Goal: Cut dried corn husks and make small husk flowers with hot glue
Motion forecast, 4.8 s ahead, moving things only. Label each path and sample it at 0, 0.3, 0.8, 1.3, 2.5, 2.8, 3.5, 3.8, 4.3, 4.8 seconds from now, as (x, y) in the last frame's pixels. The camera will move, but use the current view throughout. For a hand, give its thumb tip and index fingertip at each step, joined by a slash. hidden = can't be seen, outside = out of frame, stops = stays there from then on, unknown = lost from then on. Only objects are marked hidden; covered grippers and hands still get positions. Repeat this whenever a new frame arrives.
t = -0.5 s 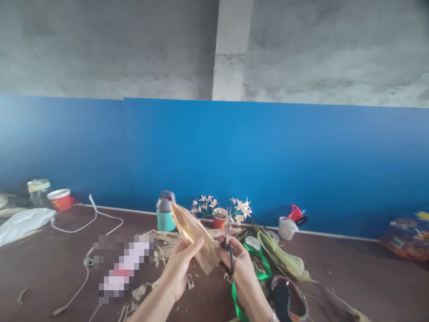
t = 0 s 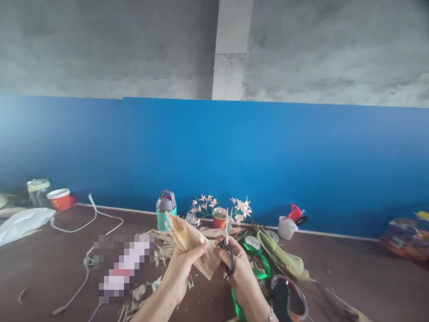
dried corn husk: (192, 242) (189, 240) (172, 232) (172, 232) (174, 230) (175, 228) stops
black-handled scissors: (227, 242) (228, 243) (213, 253) (208, 256) (211, 258) (211, 260) (215, 266) (217, 269) (217, 272) (217, 276)
left hand: (209, 242)/(208, 240) (205, 240)/(205, 237) (188, 228)/(187, 227) (190, 230)/(190, 231) (190, 230)/(189, 229) (191, 229)/(188, 228) (190, 235)/(190, 231) (190, 237)/(187, 231) (188, 233)/(188, 229) (190, 234)/(191, 228)
right hand: (214, 250)/(219, 243) (213, 250)/(221, 242) (204, 259)/(205, 253) (201, 263)/(199, 263) (200, 268)/(202, 271) (201, 272)/(204, 273) (207, 283)/(210, 282) (211, 288)/(213, 285) (212, 293)/(217, 291) (210, 298)/(214, 294)

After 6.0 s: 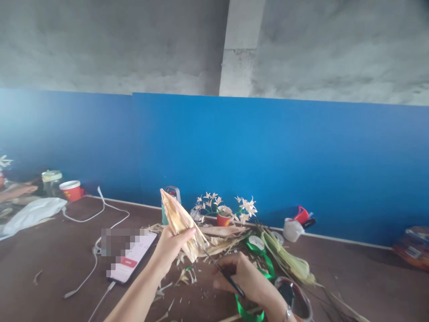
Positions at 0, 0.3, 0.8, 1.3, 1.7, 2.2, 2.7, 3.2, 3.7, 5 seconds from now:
dried corn husk: (181, 223) (180, 223) (180, 223) (179, 224) (179, 225) (179, 226) (182, 229) (184, 230) (178, 222) (189, 231)
black-handled scissors: (220, 270) (221, 268) (220, 264) (220, 262) (220, 263) (221, 263) (221, 262) (220, 262) (231, 263) (227, 270)
left hand: (197, 228)/(197, 225) (196, 228)/(197, 227) (195, 226)/(194, 223) (195, 226)/(194, 223) (196, 226)/(195, 223) (197, 226)/(195, 223) (197, 228)/(197, 226) (198, 229)/(196, 227) (191, 224)/(190, 223) (199, 237)/(197, 232)
right hand: (213, 290)/(213, 281) (213, 290)/(212, 280) (212, 286)/(212, 276) (211, 283)/(211, 274) (212, 280)/(211, 271) (211, 278)/(210, 269) (210, 273)/(209, 268) (209, 271)/(209, 268) (226, 277)/(226, 276) (223, 283)/(225, 285)

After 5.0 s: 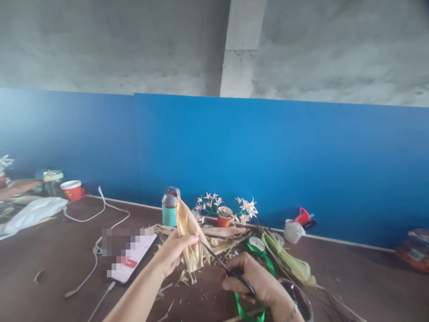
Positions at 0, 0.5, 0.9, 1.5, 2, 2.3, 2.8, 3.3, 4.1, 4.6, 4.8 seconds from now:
dried corn husk: (189, 232) (179, 223) (186, 231) (186, 233) (185, 233) (183, 231) (180, 229) (192, 235) (194, 235) (192, 236) (196, 238)
black-handled scissors: (227, 271) (227, 265) (221, 262) (220, 261) (220, 262) (221, 263) (219, 264) (230, 245) stops
left hand: (200, 238)/(198, 233) (192, 225)/(191, 221) (199, 230)/(199, 228) (200, 232)/(200, 229) (199, 232)/(199, 230) (198, 230)/(197, 229) (195, 228)/(196, 225) (208, 237)/(211, 235) (210, 238)/(213, 237) (215, 243)/(211, 236) (218, 246)/(214, 238)
right hand: (223, 285)/(225, 286) (222, 278)/(222, 277) (214, 273)/(214, 272) (210, 273)/(212, 271) (213, 272)/(212, 270) (212, 273)/(215, 271) (214, 277)/(214, 276) (217, 249)/(222, 245) (218, 253)/(222, 248) (215, 253)/(221, 244) (214, 255)/(221, 246)

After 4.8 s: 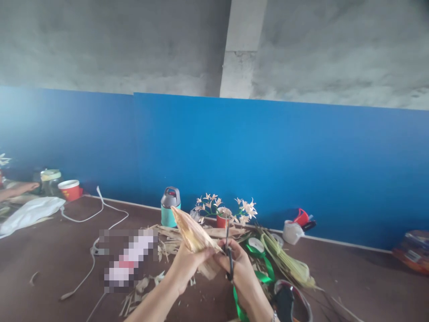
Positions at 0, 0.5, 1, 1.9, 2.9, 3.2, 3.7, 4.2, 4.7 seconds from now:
dried corn husk: (196, 239) (194, 236) (168, 224) (176, 227) (180, 226) (180, 224) (181, 226) (183, 228) (180, 224)
black-handled scissors: (228, 249) (229, 250) (220, 256) (215, 259) (218, 263) (219, 265) (221, 270) (224, 275) (222, 281)
left hand: (217, 247)/(213, 239) (213, 243)/(211, 237) (191, 223)/(188, 221) (200, 227)/(198, 228) (196, 227)/(195, 225) (196, 227)/(195, 225) (195, 232)/(194, 228) (195, 238)/(192, 228) (193, 231)/(192, 226)
right hand: (213, 256)/(220, 248) (215, 258)/(223, 249) (212, 264)/(215, 258) (207, 268)/(208, 270) (208, 274)/(210, 274) (210, 279)/(212, 277) (212, 288)/(215, 284) (218, 293)/(220, 289) (216, 300)/(217, 295)

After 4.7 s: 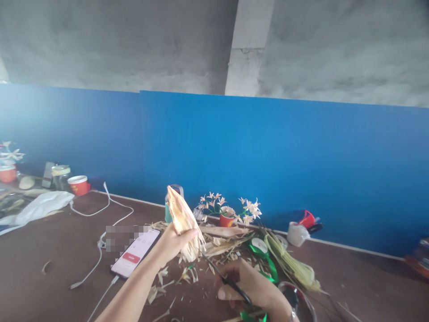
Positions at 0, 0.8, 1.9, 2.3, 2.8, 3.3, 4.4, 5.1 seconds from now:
black-handled scissors: (225, 279) (225, 278) (227, 275) (226, 273) (227, 272) (225, 271) stops
right hand: (219, 298)/(220, 293) (218, 293)/(220, 291) (221, 292)/(223, 292) (220, 293)/(221, 291) (218, 292)/(221, 287) (218, 290)/(220, 286) (215, 288)/(217, 280) (217, 285)/(219, 279)

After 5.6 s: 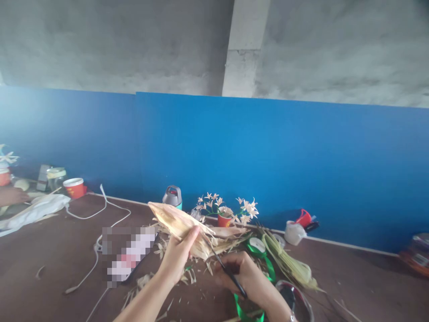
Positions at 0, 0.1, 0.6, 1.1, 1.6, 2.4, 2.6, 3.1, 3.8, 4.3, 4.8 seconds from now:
dried corn husk: (180, 226) (180, 226) (178, 226) (174, 228) (174, 231) (183, 223) (186, 226) (188, 228) (190, 231) (187, 229) (188, 233)
black-handled scissors: (224, 267) (223, 266) (222, 266) (222, 265) (222, 267) (230, 272) (230, 273) (230, 274) (230, 275) (230, 273) (223, 255)
left hand: (200, 228)/(202, 232) (200, 228)/(201, 231) (198, 228)/(198, 230) (196, 228)/(198, 234) (195, 229)/(197, 236) (198, 230)/(196, 229) (199, 234)/(197, 231) (201, 236)/(198, 231) (204, 240)/(201, 235) (202, 236)/(199, 234) (200, 235)/(199, 240)
right hand: (213, 283)/(215, 280) (213, 282)/(215, 279) (212, 284)/(213, 278) (212, 279)/(211, 275) (213, 277)/(211, 275) (226, 285)/(226, 284) (227, 287)/(226, 286) (226, 289)/(225, 288) (226, 290)/(225, 292) (226, 283)/(226, 282) (210, 257)/(214, 250)

